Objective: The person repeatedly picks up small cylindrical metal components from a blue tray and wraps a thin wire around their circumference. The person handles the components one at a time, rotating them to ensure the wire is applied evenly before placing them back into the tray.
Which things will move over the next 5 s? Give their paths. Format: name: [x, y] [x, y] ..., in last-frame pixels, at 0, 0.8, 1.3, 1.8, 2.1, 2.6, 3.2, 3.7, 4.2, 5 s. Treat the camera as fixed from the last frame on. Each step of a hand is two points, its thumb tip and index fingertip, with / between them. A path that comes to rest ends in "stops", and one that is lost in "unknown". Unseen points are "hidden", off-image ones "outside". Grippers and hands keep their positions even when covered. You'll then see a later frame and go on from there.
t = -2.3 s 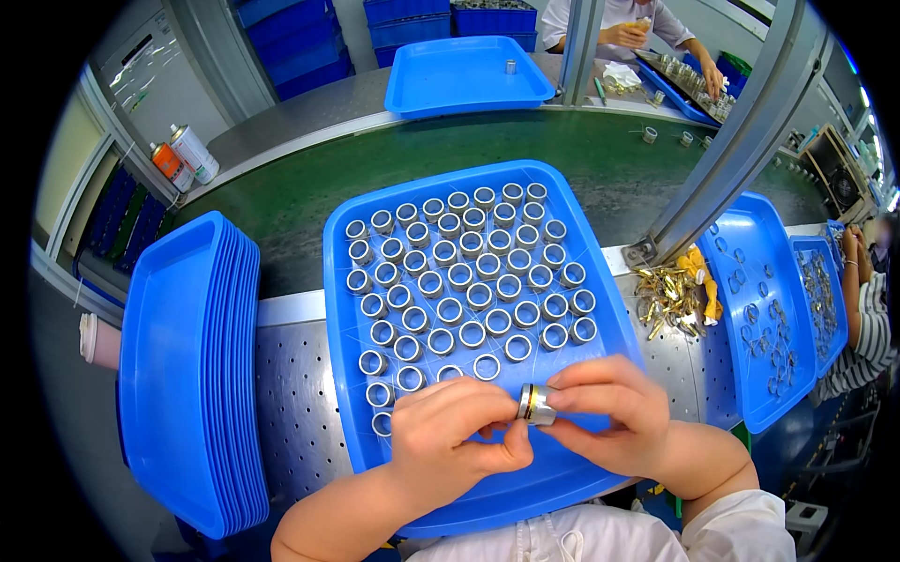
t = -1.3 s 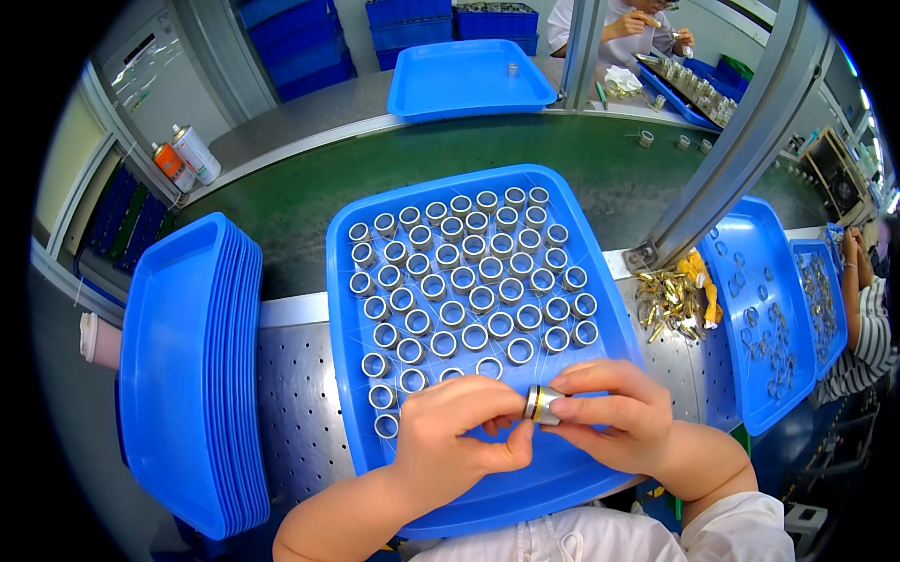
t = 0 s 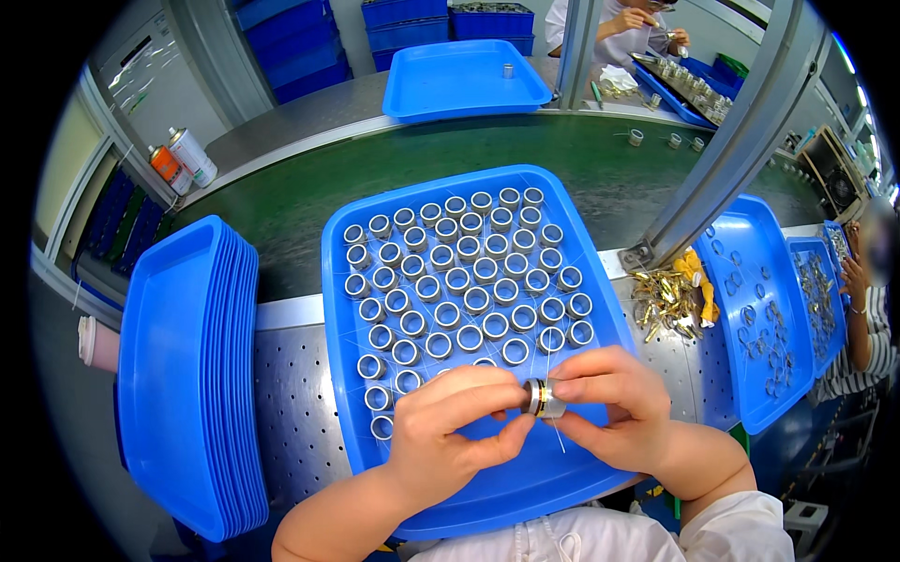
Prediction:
silver metal cylinder wound with thin wire: [546, 399] [540, 421] [542, 426] [541, 423] [541, 427] [543, 429] [541, 423] [545, 413] [538, 416] [537, 401]
left hand: [517, 422]/[524, 399] [528, 442]/[536, 392] [523, 457]/[529, 405] [526, 454]/[528, 400] [525, 454]/[530, 399] [524, 461]/[529, 407] [526, 455]/[523, 405] [520, 432]/[521, 411] [514, 427]/[512, 415] [514, 425]/[517, 403]
right hand: [548, 422]/[554, 388] [549, 441]/[549, 400] [550, 442]/[553, 404] [548, 443]/[550, 402] [549, 447]/[549, 403] [548, 449]/[552, 405] [547, 448]/[548, 401] [542, 440]/[562, 402] [538, 437]/[559, 405] [546, 425]/[547, 389]

